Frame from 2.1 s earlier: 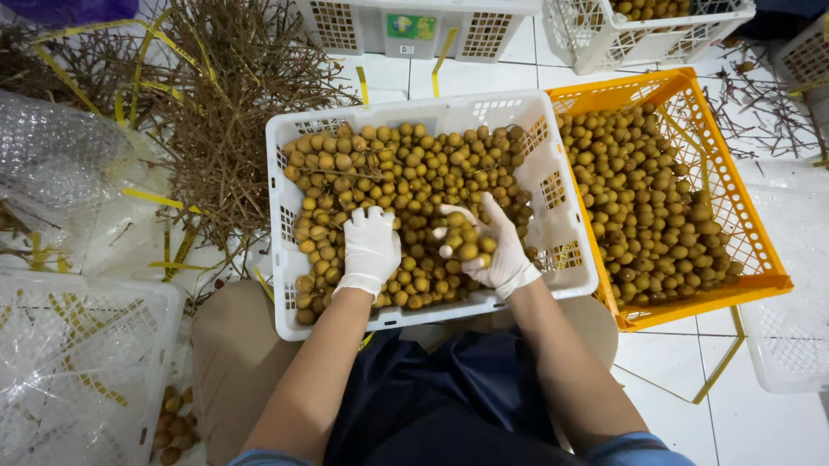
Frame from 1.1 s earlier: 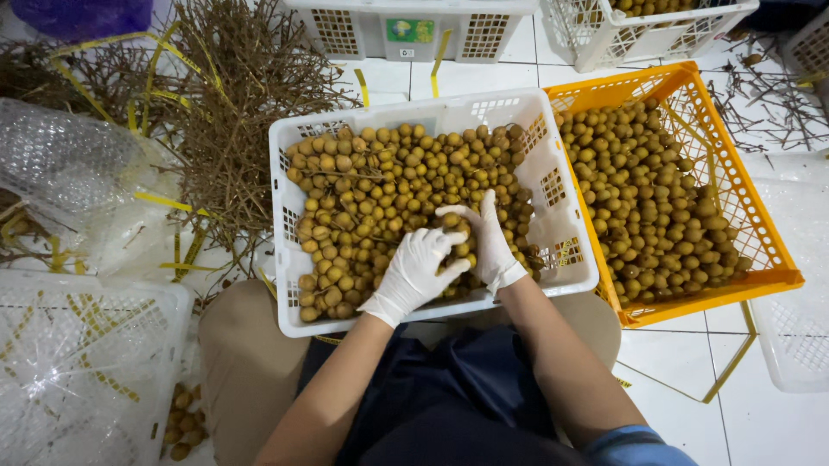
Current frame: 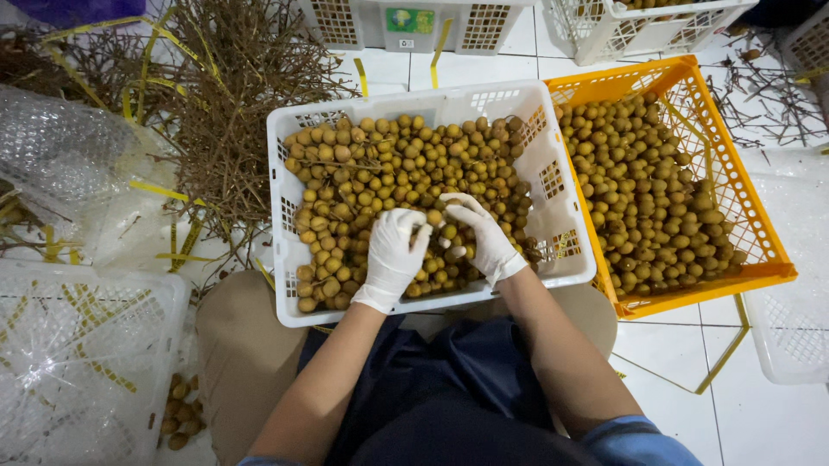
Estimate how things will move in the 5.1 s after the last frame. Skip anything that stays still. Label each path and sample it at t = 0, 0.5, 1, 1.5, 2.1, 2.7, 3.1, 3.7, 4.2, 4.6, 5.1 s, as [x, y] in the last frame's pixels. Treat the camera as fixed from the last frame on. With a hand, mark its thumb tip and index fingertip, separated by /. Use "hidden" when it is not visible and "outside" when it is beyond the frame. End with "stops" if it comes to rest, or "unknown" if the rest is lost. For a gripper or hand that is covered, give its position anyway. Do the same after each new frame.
handful of longans: [453, 237] [674, 153] hidden hidden hidden hidden hidden hidden hidden hidden hidden
left hand: [430, 234]/[425, 230] [418, 230]/[417, 229] [416, 240]/[415, 234] [422, 236]/[420, 235] [205, 154]/[176, 110] [393, 244]/[389, 220] [391, 247]/[386, 231] [392, 247]/[387, 231] [393, 247]/[391, 231] [394, 234]/[393, 217] [396, 205]/[413, 210]
right hand: [451, 212]/[445, 204] [695, 102]/[714, 108] [418, 239]/[424, 216] [443, 222]/[443, 207] [587, 196]/[582, 177] [409, 210]/[430, 171] [396, 226]/[426, 201] [393, 232]/[406, 204] [393, 228]/[404, 206] [418, 215]/[414, 206] [424, 188]/[400, 203]

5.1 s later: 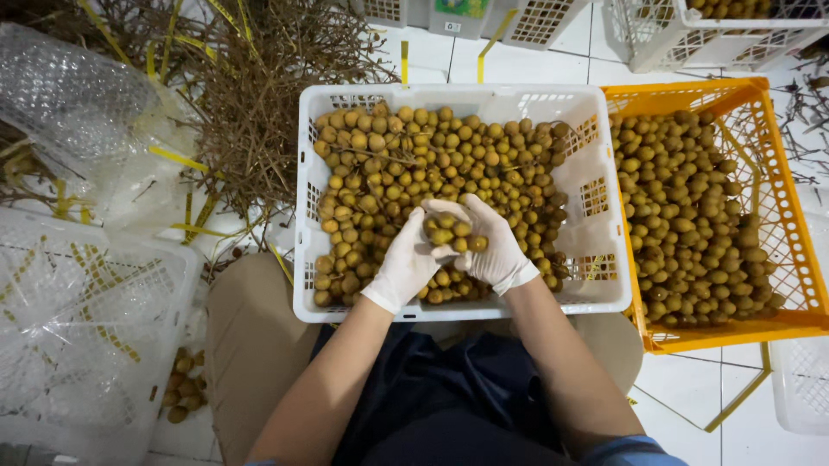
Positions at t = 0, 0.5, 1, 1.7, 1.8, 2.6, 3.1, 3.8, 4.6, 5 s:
handful of longans: [453, 234] [438, 237] [432, 232] hidden hidden [655, 214] hidden hidden hidden hidden
thin longan twig with fruit: hidden hidden hidden hidden hidden hidden hidden hidden [473, 207] [442, 216]
left hand: [430, 208]/[447, 216] [426, 222]/[438, 218] [419, 220]/[436, 215] [462, 225]/[461, 209] [489, 241]/[476, 205] [407, 225]/[400, 205] [401, 228]/[408, 219] [397, 228]/[407, 223] [474, 227]/[469, 205] [477, 240]/[471, 192]
right hand: [464, 196]/[434, 207] [459, 219]/[449, 191] [487, 205]/[455, 214] [471, 203]/[442, 214] [477, 200]/[451, 205] [663, 211]/[655, 198] [510, 248]/[519, 242] [450, 251]/[453, 254] [496, 187]/[510, 197] [482, 233]/[476, 222]

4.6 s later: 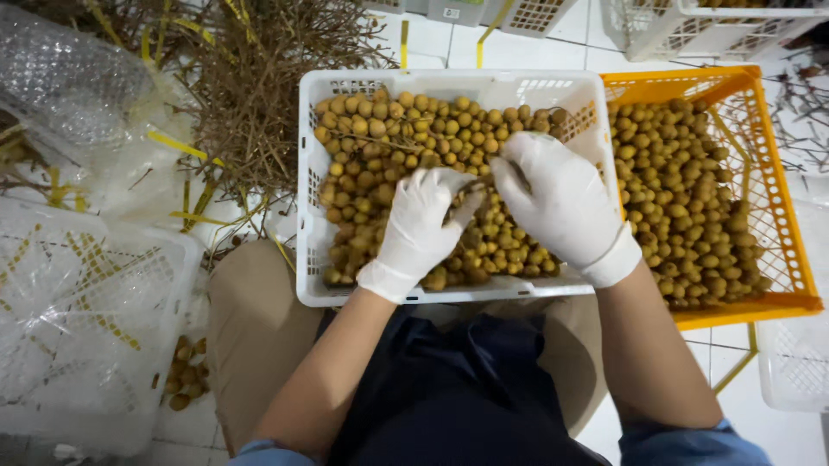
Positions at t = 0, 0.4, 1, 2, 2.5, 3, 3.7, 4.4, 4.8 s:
thin longan twig with fruit: [477, 189] [444, 199] [410, 211] [436, 210] [437, 211] [437, 218] [416, 220] [408, 218] [418, 234]
left hand: [477, 209]/[472, 187] [480, 222]/[474, 174] [383, 201]/[390, 200] [408, 215]/[417, 234] [410, 200]/[424, 225] [431, 229]/[445, 214] [369, 211]/[373, 197] [352, 209]/[367, 221] [353, 206]/[368, 249]
right hand: [501, 168]/[515, 178] [488, 212]/[483, 201] [480, 211]/[469, 217] [452, 228]/[468, 229] [444, 239]/[430, 239] [438, 245]/[439, 231] [459, 243]/[443, 237] [516, 206]/[516, 219] [674, 193]/[696, 185]

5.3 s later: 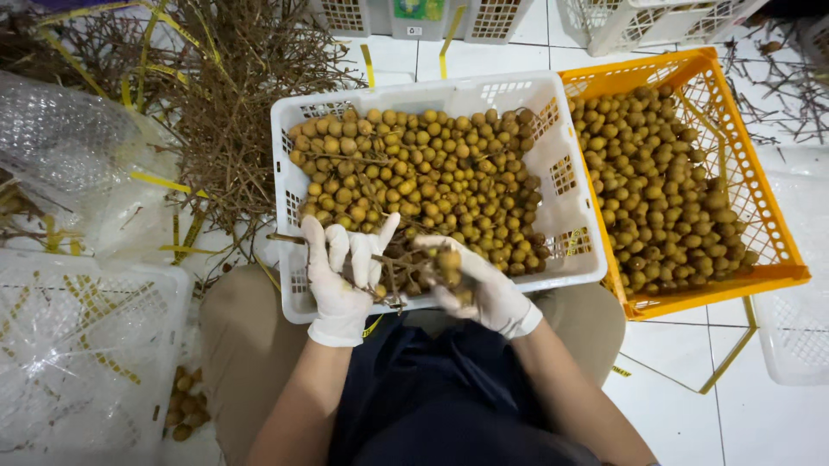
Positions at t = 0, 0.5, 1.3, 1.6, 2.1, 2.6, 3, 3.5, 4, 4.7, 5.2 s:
thin longan twig with fruit: [386, 259] [384, 261] [379, 255] [374, 261] [380, 259] [99, 243] hidden hidden hidden hidden hidden
branched longan stem with fruit: hidden hidden hidden hidden hidden hidden hidden hidden [418, 210] [445, 145] [410, 204]
left hand: [298, 229]/[330, 275] [296, 223]/[333, 281] [300, 255]/[342, 272] [302, 254]/[325, 298] [300, 238]/[343, 287] [231, 193]/[219, 213] [205, 93]/[141, 62] [389, 196]/[378, 202] [411, 193]/[404, 198] [397, 119]/[408, 119] [340, 179]/[358, 174]
right hand: [458, 247]/[426, 249] [442, 283]/[431, 263] [524, 211]/[516, 206] [696, 180]/[721, 160] [435, 266]/[443, 244] [615, 226]/[620, 213] [628, 211]/[654, 189] [455, 240]/[452, 230] [472, 220]/[464, 219] [496, 206]/[487, 202] [456, 221]/[459, 196]

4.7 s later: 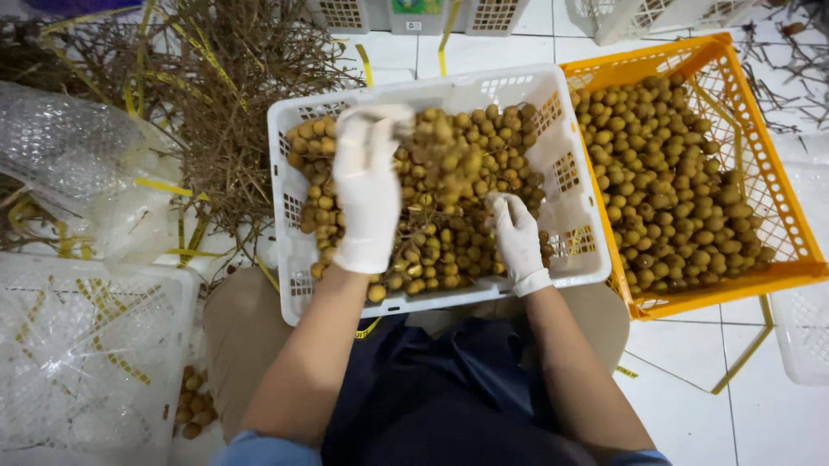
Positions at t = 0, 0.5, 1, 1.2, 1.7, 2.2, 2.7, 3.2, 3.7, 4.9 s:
branched longan stem with fruit: [438, 150] [409, 207] [410, 225] [411, 225] [413, 229] [409, 225] [410, 225] [406, 228] [409, 232] [410, 241]
left hand: [388, 124]/[400, 124] [338, 184]/[356, 177] [390, 213]/[396, 217] [399, 219]/[408, 226] [386, 224]/[401, 233] [379, 222]/[395, 233] [389, 222]/[396, 233] [374, 224]/[387, 241] [360, 219]/[384, 219] [402, 229]/[402, 236]
right hand: [499, 206]/[490, 202] [457, 223]/[461, 197] [457, 225]/[453, 195] [454, 222]/[448, 210] [486, 211]/[478, 211] [470, 217]/[480, 222] [439, 246]/[445, 219] [644, 178]/[661, 173] [478, 205]/[442, 211] [458, 252]/[456, 234]

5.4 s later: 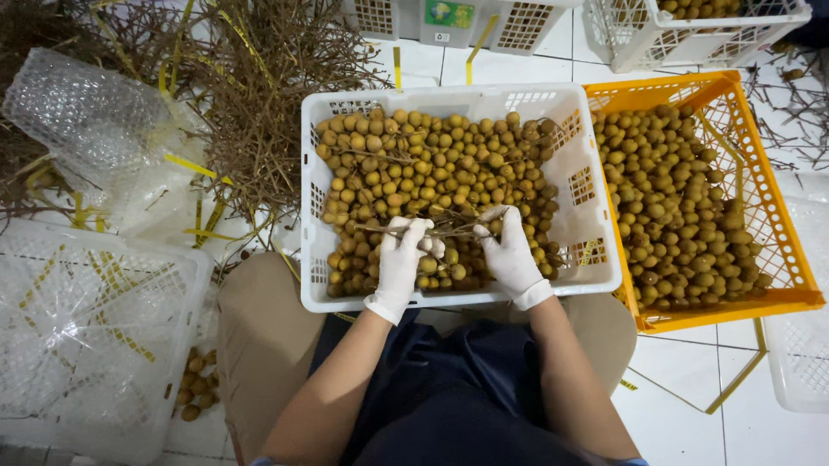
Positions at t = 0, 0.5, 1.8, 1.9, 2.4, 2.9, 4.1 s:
left hand: [428, 227]/[432, 233] [429, 225]/[444, 225] [421, 227]/[432, 232] [425, 231]/[438, 236] [384, 220]/[412, 219] [392, 224]/[419, 225] [459, 245]/[470, 238]
right hand: [477, 230]/[488, 222] [485, 233]/[489, 227] [491, 222]/[485, 219] [497, 215]/[491, 218] [479, 231]/[463, 232] [670, 193]/[682, 195] [502, 221]/[499, 230]

